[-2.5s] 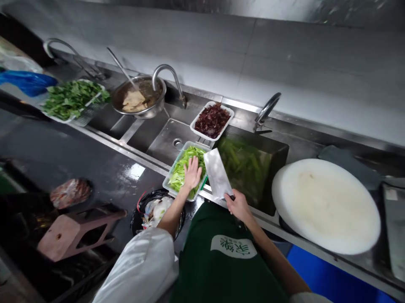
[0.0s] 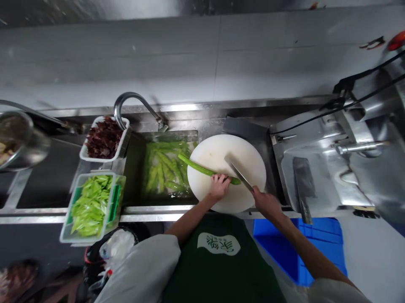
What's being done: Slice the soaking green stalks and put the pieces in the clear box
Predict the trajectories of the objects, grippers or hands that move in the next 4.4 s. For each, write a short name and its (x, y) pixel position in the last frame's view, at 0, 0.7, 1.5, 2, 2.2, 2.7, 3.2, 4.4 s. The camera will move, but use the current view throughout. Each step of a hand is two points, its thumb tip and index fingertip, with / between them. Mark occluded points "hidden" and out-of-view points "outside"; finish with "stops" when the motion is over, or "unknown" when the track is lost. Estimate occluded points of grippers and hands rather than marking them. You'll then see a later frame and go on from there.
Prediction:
steel cleaver: (239, 174) (230, 172) (228, 182) (225, 180) (223, 183) (224, 180) (226, 183) (228, 187)
long green stalk: (208, 172) (206, 172) (203, 170) (201, 169) (200, 169) (198, 167) (199, 167) (209, 178)
left hand: (229, 181)/(231, 179) (224, 180)/(226, 178) (218, 178)/(219, 177) (212, 177)/(214, 175) (213, 177)/(215, 175) (207, 175)/(208, 172) (197, 172)/(198, 171) (213, 183)/(213, 179)
right hand: (252, 194)/(252, 193) (246, 190)/(246, 188) (246, 202)/(245, 198) (241, 202)/(240, 196) (242, 206)/(238, 198) (237, 198)/(239, 198) (240, 205)/(240, 202) (241, 206)/(242, 207)

